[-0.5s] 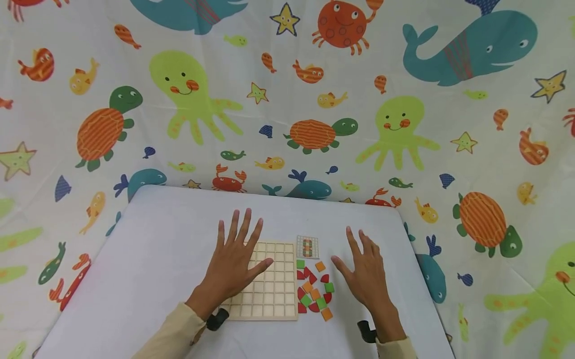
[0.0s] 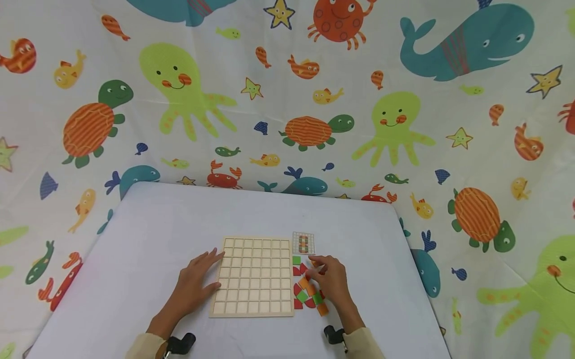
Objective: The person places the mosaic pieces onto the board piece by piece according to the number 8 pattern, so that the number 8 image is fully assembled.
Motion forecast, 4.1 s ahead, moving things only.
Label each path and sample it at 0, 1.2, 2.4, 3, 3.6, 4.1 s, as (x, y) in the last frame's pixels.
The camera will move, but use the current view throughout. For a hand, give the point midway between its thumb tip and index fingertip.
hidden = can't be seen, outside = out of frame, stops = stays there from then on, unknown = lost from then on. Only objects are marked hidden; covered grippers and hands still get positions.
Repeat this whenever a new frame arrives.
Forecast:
red quarter-circle tile: (303, 268) (298, 264) (247, 252) stops
right hand: (303, 265) (291, 263) (245, 251) (275, 247) (310, 259) (311, 263)

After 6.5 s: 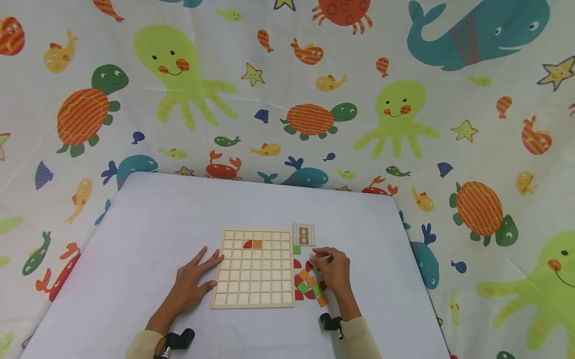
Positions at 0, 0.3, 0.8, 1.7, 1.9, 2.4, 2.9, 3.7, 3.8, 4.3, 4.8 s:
red quarter-circle tile: (309, 265) (309, 266) (307, 266) (294, 254) (280, 249) (267, 243) stops
right hand: (305, 255) (303, 265) (299, 268) (289, 255) (277, 251) (262, 243) (262, 245) (287, 243) (293, 244) (296, 249) (293, 250)

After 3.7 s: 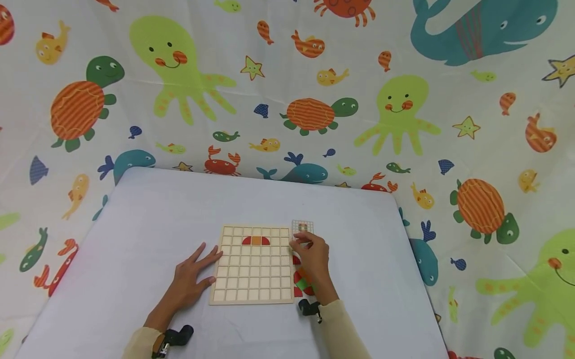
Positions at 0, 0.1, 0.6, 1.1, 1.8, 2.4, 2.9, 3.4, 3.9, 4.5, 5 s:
green square tile: (294, 244) (294, 244) (294, 244) (296, 246) (276, 247) (248, 249) stops
right hand: (287, 240) (293, 241) (295, 246) (292, 247) (274, 247) (245, 249) (243, 249) (248, 248) (288, 250) (322, 266) (320, 271)

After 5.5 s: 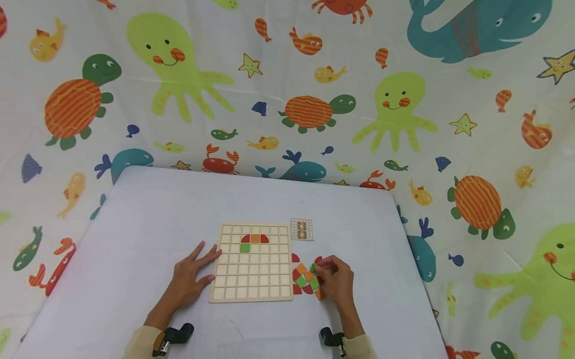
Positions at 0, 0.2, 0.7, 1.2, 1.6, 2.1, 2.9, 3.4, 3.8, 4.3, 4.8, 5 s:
green square tile: (314, 267) (304, 263) (273, 249) (264, 247) stops
red quarter-circle tile: (295, 258) (295, 258) (295, 258) (295, 258) (295, 258) (295, 258) (296, 257) (298, 252) (299, 249) (288, 250) (268, 252) (262, 252)
right hand: (312, 267) (301, 262) (271, 249) (261, 245) (262, 245) (288, 246) (289, 259) (291, 253) (291, 249) (280, 249) (263, 251) (257, 253)

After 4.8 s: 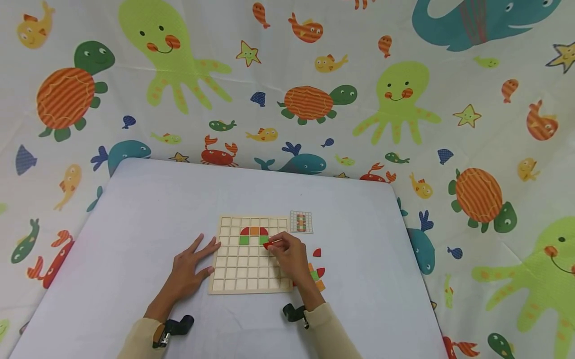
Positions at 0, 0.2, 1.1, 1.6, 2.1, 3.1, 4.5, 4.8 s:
red quarter-circle tile: (267, 245) (261, 246) (243, 250) stops
orange square tile: (301, 261) (301, 261) (301, 261) (301, 261) (301, 261) (300, 262) (265, 248) (256, 249)
right hand: (262, 245) (256, 246) (238, 249) (239, 249) (253, 243) (295, 260) (260, 247) (251, 248)

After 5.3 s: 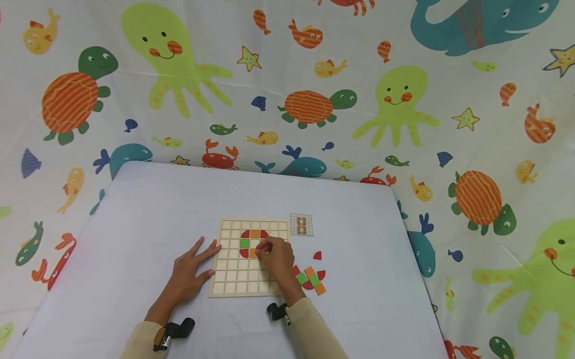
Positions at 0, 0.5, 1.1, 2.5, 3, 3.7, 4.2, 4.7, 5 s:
red quarter-circle tile: (317, 255) (317, 255) (317, 255) (299, 248) (276, 253) (264, 253) stops
right hand: (250, 250) (268, 246) (311, 249) (293, 251) (273, 252) (260, 250) (259, 252) (264, 251) (284, 251)

